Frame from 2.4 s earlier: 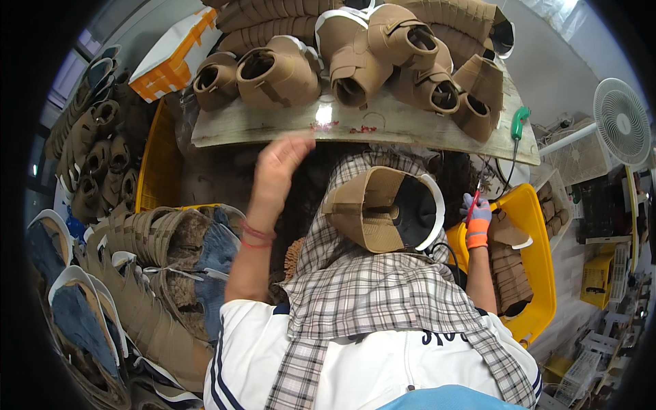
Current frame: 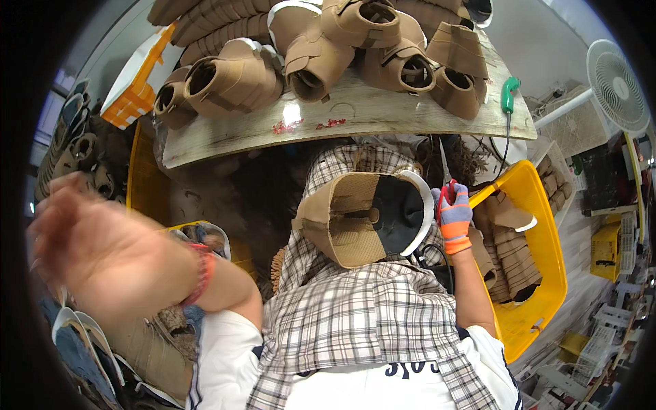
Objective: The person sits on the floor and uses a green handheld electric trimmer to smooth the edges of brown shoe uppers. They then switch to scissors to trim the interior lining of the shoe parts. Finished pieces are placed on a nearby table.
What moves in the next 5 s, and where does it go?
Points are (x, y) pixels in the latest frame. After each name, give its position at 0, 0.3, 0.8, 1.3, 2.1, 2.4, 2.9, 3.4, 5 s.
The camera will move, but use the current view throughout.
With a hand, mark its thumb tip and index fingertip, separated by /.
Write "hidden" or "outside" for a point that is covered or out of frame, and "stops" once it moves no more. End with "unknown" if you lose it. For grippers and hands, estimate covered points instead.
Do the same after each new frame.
red-handled scissors: (447, 184) (426, 212) (404, 198) (356, 202) (338, 203) (327, 199) (328, 199) (345, 220) (334, 245)
brown shoe upper with white toe trim: (361, 218) (359, 221) (336, 196) (312, 218) (305, 222) (308, 225) (309, 225) (305, 220) (309, 238)
right hand: (433, 193)/(450, 188) (431, 219)/(438, 204) (415, 207)/(419, 191) (370, 209)/(367, 190) (359, 205)/(353, 182) (344, 201)/(342, 182) (344, 201)/(344, 182) (361, 224)/(359, 206) (351, 249)/(348, 233)

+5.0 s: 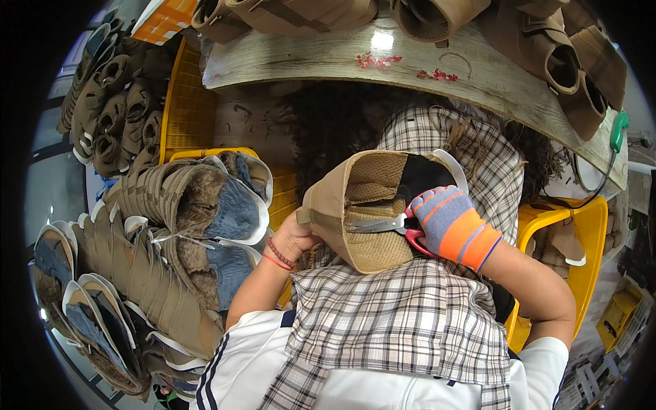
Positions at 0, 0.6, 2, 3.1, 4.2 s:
red-handled scissors: (398, 223) (402, 223) (429, 219) (401, 219) (401, 204)
left hand: (337, 216)/(338, 206) (338, 216)/(339, 206) (340, 224)/(344, 208) (340, 223)/(341, 208) (345, 197)/(348, 173)
right hand: (416, 235)/(418, 214) (420, 233)/(421, 214) (441, 233)/(449, 214) (398, 248)/(426, 224) (404, 221)/(431, 230)

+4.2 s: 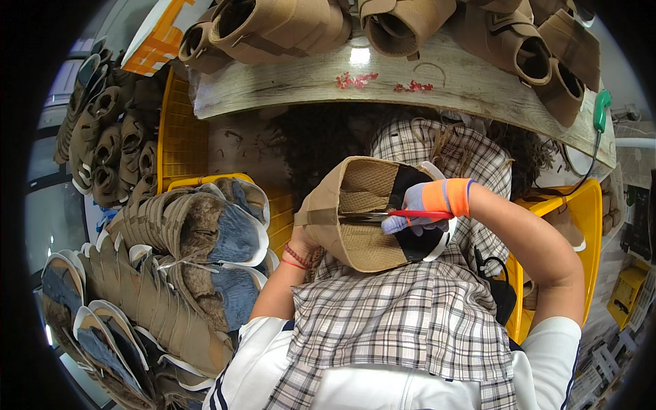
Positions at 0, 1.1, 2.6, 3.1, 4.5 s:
red-handled scissors: (392, 214) outside (432, 195) (419, 198) (438, 174)
brown shoe upper with white toe trim: (367, 213) (417, 191) hidden hidden hidden
brown shoe upper with white toe trim: (496, 5) outside (349, 214) (352, 211) (369, 208)
left hand: (338, 213)/(339, 190) (384, 165)/(395, 143) (294, 233)/(302, 210) (315, 230)/(313, 200) (289, 207)/(321, 189)
right hand: (396, 230)/(423, 236) outside (452, 208)/(456, 181) (441, 211)/(444, 186) (454, 194)/(461, 169)

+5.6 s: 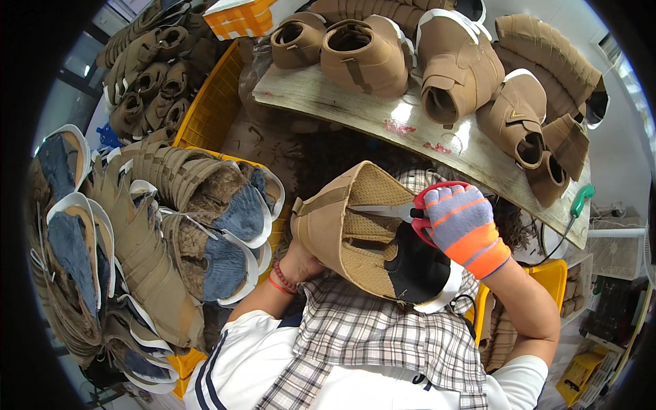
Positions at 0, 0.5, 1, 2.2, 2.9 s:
red-handled scissors: (406, 211) (432, 206) (438, 231) (393, 257) (413, 257)
left hand: (322, 203)/(343, 200) (318, 209)/(340, 203) (321, 216)/(336, 209) (325, 263)/(335, 256) (326, 258)/(339, 253)
right hand: (425, 227)/(436, 204) (446, 223)/(452, 203) (456, 240)/(462, 226) (415, 266)/(422, 246) (430, 269)/(435, 249)

